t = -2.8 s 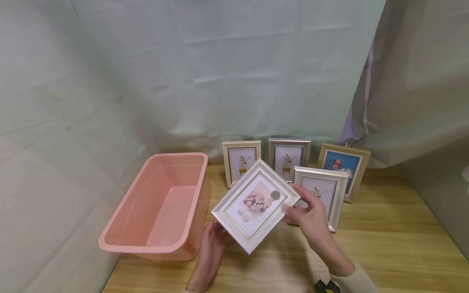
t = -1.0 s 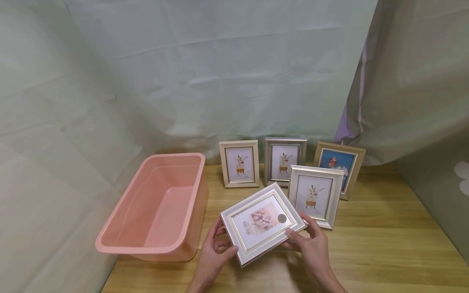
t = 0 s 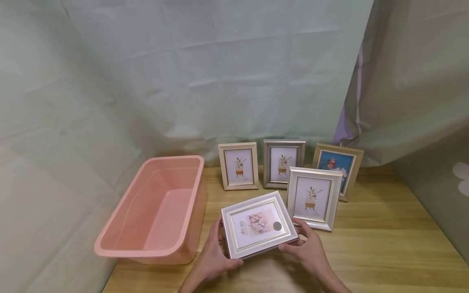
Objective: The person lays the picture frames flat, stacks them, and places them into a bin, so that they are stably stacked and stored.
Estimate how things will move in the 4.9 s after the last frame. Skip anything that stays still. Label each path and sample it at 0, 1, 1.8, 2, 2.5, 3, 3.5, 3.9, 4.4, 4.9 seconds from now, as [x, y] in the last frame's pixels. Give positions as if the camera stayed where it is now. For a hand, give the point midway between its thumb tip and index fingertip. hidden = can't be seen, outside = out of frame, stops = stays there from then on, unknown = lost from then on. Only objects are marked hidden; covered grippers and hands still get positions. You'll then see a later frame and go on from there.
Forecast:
left hand: [224, 239] [223, 235] [223, 234] [224, 234] [224, 234] [224, 234] [225, 234] [225, 235] [224, 234] [219, 225]
right hand: [277, 233] [273, 242] [272, 246] [272, 246] [280, 234] [324, 190] [326, 180] [324, 181] [325, 181] [336, 179]

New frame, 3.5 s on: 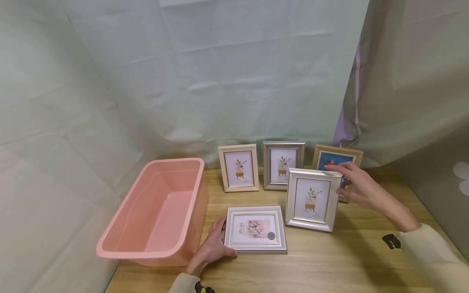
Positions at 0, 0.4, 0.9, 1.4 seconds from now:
left hand: [225, 236] [225, 236] [224, 236] [219, 226]
right hand: [325, 181] [323, 182] [324, 182] [335, 180]

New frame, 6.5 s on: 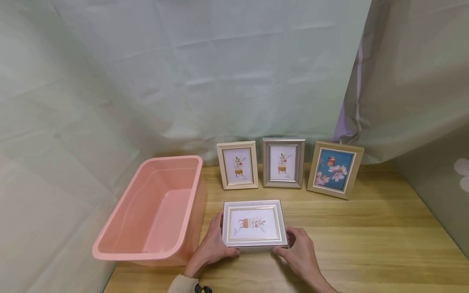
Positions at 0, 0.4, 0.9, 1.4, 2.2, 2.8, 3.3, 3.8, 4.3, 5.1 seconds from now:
pearl-white picture frame with deer print: [254, 223] [252, 222] [239, 231] stops
cream wooden picture frame with deer print: [238, 165] [238, 165] [238, 165] [238, 165] [239, 166] [235, 168] [236, 164] [246, 166] [261, 191] [269, 210]
left hand: [223, 232] [223, 232] [222, 234] [221, 233] [221, 234] [222, 234] [221, 229] [220, 217] [219, 206] [224, 215]
right hand: [271, 241] [271, 241] [270, 207] [246, 162] [240, 152] [238, 155] [241, 154] [260, 161] [282, 191] [289, 215]

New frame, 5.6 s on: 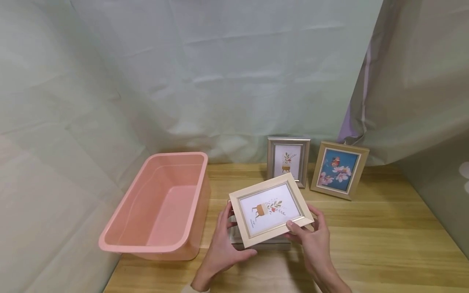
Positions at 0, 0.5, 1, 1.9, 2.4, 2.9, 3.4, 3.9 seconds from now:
cream wooden picture frame with deer print: [270, 209] [267, 211] [261, 212] [257, 218] stops
left hand: [236, 225] [233, 223] [229, 222] [225, 226] stops
right hand: [290, 214] [285, 217] [280, 222] [273, 231] [273, 232] [273, 233] [286, 210] [298, 159]

